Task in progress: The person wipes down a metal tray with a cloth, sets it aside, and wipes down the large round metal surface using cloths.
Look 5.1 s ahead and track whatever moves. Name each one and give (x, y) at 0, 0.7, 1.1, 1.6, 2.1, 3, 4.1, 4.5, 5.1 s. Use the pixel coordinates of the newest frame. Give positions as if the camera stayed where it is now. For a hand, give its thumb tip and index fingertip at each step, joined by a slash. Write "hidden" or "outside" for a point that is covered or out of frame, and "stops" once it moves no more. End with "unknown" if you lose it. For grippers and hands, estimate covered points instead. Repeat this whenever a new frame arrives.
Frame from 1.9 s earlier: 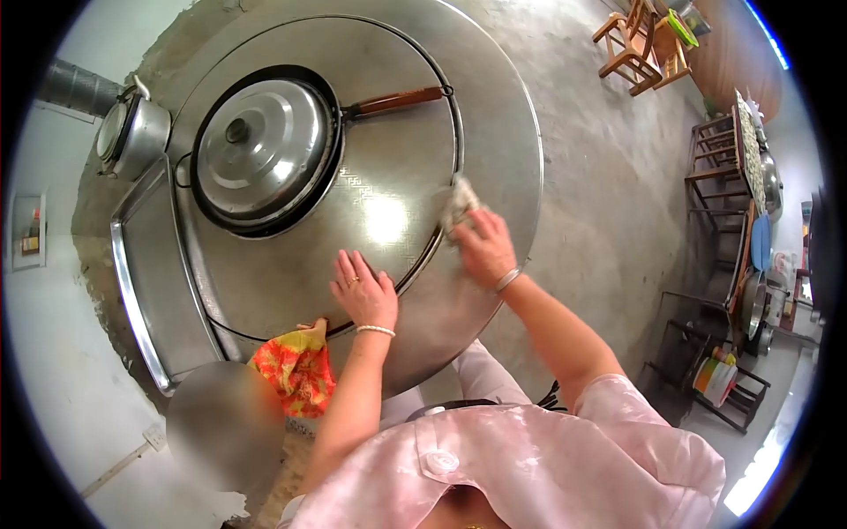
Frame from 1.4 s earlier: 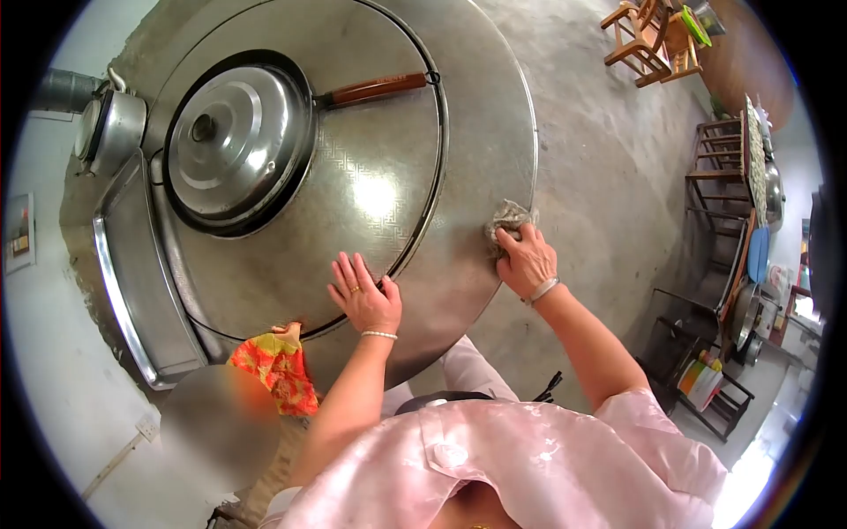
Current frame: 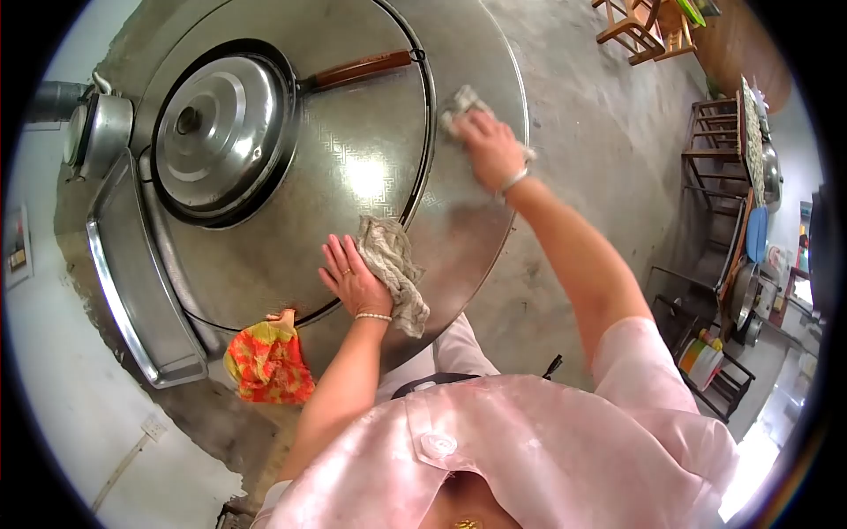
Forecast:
grey-beige rag: (467, 110) (449, 193) (445, 193) (448, 181) (469, 143) (452, 55) (448, 3) (453, 9) outside
crumpled grey-beige rag: (393, 271) (389, 266) (383, 243) (383, 243) (383, 243) (380, 239) (385, 257) (386, 260) (386, 264)
left hand: (376, 259)/(344, 235) (366, 266)/(346, 240) (421, 285)/(406, 259) (416, 285)/(404, 262) (417, 285)/(404, 263) (395, 253)/(377, 236) (398, 187)/(361, 181) stops
right hand: (473, 148)/(456, 125) (458, 237)/(435, 217) (460, 235)/(435, 220) (471, 213)/(443, 197) (478, 182)/(459, 156) (465, 87)/(445, 61) (461, 27)/(447, 10) (471, 32)/(454, 20) (439, 11)/(423, 1)

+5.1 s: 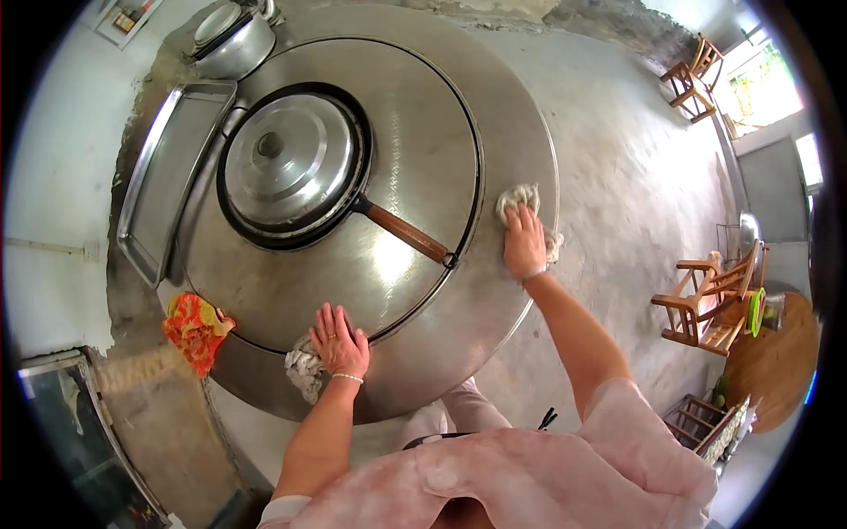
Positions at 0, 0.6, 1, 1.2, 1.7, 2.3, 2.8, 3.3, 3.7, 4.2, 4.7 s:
grey-beige rag: (519, 205) (505, 237) (489, 184) (436, 160) (447, 143) (438, 147) (450, 136) (443, 144) (442, 140) (453, 175) (467, 162)
right hand: (512, 230)/(510, 209) (489, 269)/(493, 241) (490, 201)/(489, 182) (434, 176)/(420, 166) (453, 160)/(438, 156) (433, 168)/(426, 164) (449, 137)/(450, 138) (435, 135)/(442, 130) (442, 140)/(442, 136) (449, 188)/(448, 177) (461, 172)/(459, 162)

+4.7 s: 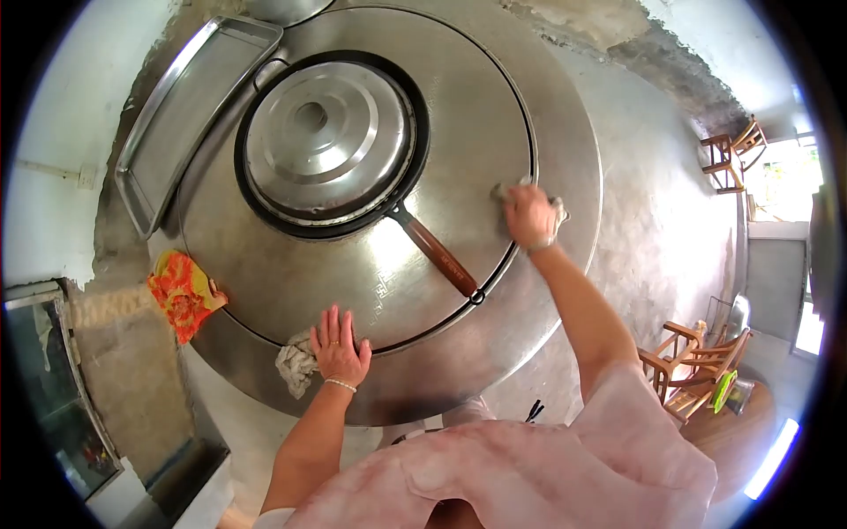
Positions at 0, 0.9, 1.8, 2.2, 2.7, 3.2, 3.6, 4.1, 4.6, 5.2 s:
grey-beige rag: (519, 194) (523, 252) (463, 335) (421, 331) (417, 333) (419, 331) (419, 331) (421, 335) (399, 353) (355, 376)
crumpled grey-beige rag: (295, 363) (296, 363) (294, 369) (294, 366) (305, 351) (317, 277) (311, 331) (308, 388) (301, 387) (273, 367)
right hand: (510, 203)/(511, 192) (529, 280)/(515, 266) (472, 356)/(453, 343) (427, 356)/(404, 337) (427, 355)/(404, 337) (427, 355)/(406, 338) (426, 354)/(406, 337) (429, 353)/(408, 339) (396, 369)/(385, 351) (348, 390)/(341, 371)

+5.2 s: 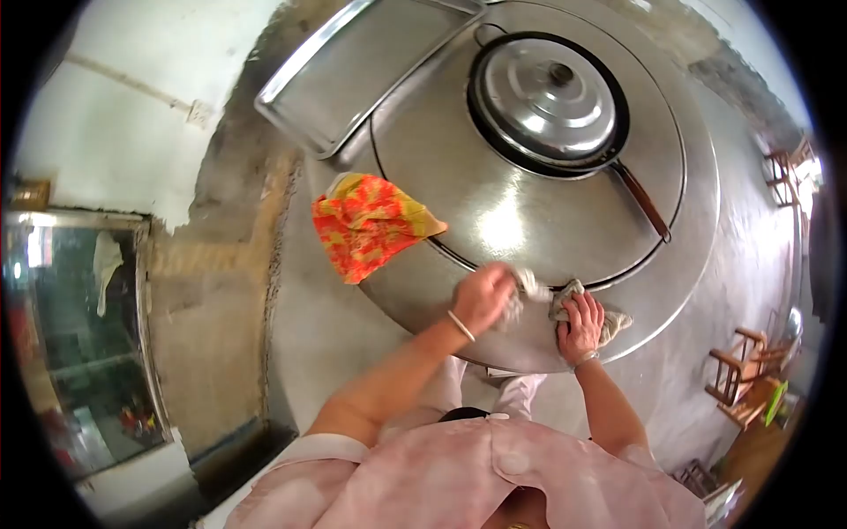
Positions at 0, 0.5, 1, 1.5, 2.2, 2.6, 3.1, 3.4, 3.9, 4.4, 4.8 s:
grey-beige rag: (580, 305) (581, 304) (580, 302) (580, 303) (581, 303) (580, 302) (583, 307) (546, 327) (470, 291) (455, 292) (467, 303)
crumpled grey-beige rag: (523, 288) (491, 181) (497, 175) (456, 150) (487, 176) (437, 250) (451, 265) (451, 263) hidden hidden hidden
orange and yellow patterned cloth: (369, 224) (369, 224) (369, 224) (369, 224) (369, 224) (369, 224) (369, 224) (369, 224) (369, 224) (395, 249) (367, 243)
left hand: (512, 278)/(511, 276) (486, 185)/(485, 165) (508, 202)/(499, 178) (470, 176)/(454, 152) (505, 216)/(498, 190) (434, 288)/(437, 262) (458, 309)/(457, 283) (457, 309)/(458, 281) (451, 291)/(468, 287) (391, 264)/(389, 227) (348, 236)/(354, 223)
right hand: (566, 324)/(567, 302) (566, 323)/(568, 301) (565, 323)/(569, 300) (565, 323)/(568, 301) (566, 322)/(568, 300) (567, 323)/(569, 302) (566, 322)/(570, 301) (531, 336)/(537, 312) (437, 311)/(471, 284) (439, 319)/(447, 286) (472, 330)/(468, 305)

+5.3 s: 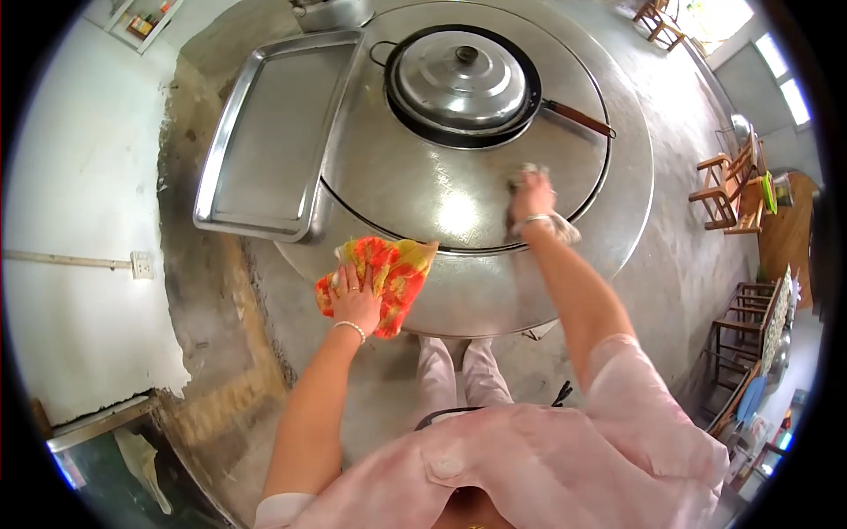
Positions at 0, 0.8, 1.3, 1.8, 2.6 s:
grey-beige rag: (533, 198) (496, 280) (475, 286) (516, 259) (552, 236)
orange and yellow patterned cloth: (380, 279) (381, 281) (377, 280) (375, 274) (420, 292)
left hand: (380, 297)/(366, 266) (380, 299)/(366, 264) (379, 296)/(364, 264) (373, 294)/(368, 263) (420, 305)/(409, 279)
right hand: (521, 190)/(521, 175) (461, 297)/(451, 278) (440, 313)/(425, 295) (520, 251)/(510, 220) (555, 225)/(542, 202)

